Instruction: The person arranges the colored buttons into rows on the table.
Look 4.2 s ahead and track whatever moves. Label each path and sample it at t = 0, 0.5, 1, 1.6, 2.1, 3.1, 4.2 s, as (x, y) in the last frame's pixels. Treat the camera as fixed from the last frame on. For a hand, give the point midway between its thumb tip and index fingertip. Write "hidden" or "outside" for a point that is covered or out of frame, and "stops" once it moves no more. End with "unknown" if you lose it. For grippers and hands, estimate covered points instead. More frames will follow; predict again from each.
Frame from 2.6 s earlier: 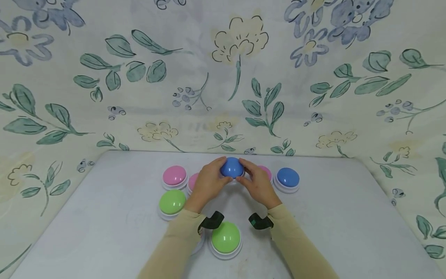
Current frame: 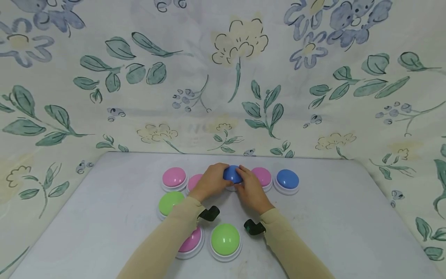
left hand: (220, 174) (204, 165) (193, 167) (186, 172) (182, 177) (185, 187) (186, 186)
right hand: (225, 175) (221, 174) (215, 176) (207, 180) (198, 179) (192, 183) (193, 181)

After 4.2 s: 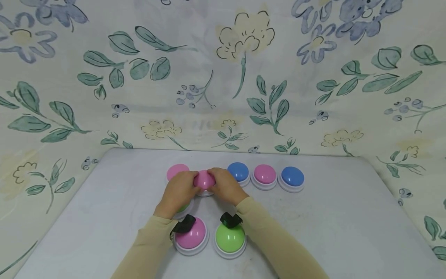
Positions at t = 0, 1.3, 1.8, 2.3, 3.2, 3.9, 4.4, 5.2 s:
light pink dome button: (204, 181) (206, 173) (206, 173) (208, 172) stops
left hand: (190, 183) (193, 175) (193, 174) (195, 174) (191, 170) (178, 168) (167, 167) (158, 169)
right hand: (197, 178) (200, 170) (200, 169) (200, 170) (200, 171) (196, 168) (186, 167) (176, 169)

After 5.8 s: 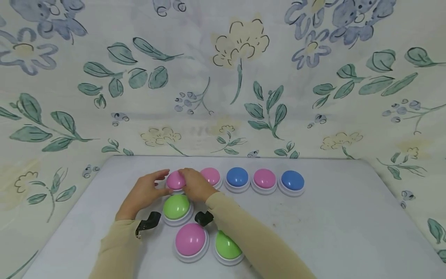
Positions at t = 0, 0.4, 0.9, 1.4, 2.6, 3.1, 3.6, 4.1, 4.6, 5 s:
pink dome button: (176, 181) (176, 182) (175, 182) (173, 176) (195, 166) (219, 174) (243, 187) (267, 197) (290, 205) (300, 206)
left hand: (161, 179) (164, 181) (164, 180) (161, 175) (182, 165) (202, 173) (227, 184) (251, 193) (273, 199) (283, 201)
right hand: (171, 177) (170, 178) (169, 178) (166, 173) (188, 165) (211, 172) (233, 184) (257, 194) (279, 202) (289, 204)

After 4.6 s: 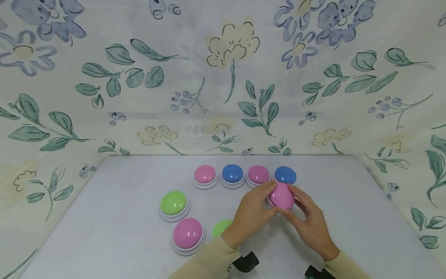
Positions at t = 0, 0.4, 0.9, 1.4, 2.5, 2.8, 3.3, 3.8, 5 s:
pink dome button: (282, 197) (291, 198) (297, 197) (297, 199) stops
left hand: (267, 193) (276, 195) (282, 194) (282, 196) (281, 198) (281, 198) (281, 198) (279, 192) (216, 205)
right hand: (272, 196) (282, 198) (287, 197) (287, 198) (286, 200) (286, 199) (286, 199) (287, 198) (237, 216)

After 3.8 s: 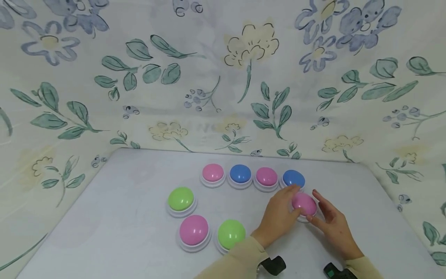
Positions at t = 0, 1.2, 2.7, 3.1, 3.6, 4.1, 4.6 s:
green dome button: (231, 235) (231, 235) (232, 235) (234, 235) (238, 232) (245, 225) (253, 217)
left hand: (288, 195) (224, 204) (216, 233) (217, 233) (221, 229) (228, 222) (236, 213)
right hand: (296, 202) (245, 216) (222, 231) (223, 233) (227, 228) (233, 223) (241, 214)

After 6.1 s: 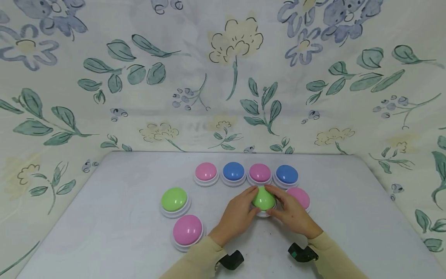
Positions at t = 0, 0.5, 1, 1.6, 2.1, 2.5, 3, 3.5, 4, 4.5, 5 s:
left hand: (247, 197) (249, 197) (248, 196) (247, 195) (245, 196) (232, 196) (205, 202) (185, 212) (176, 223) (175, 231) (174, 230)
right hand: (254, 197) (256, 197) (255, 196) (255, 195) (252, 196) (244, 200) (228, 208) (208, 213) (191, 219) (180, 228) (179, 228)

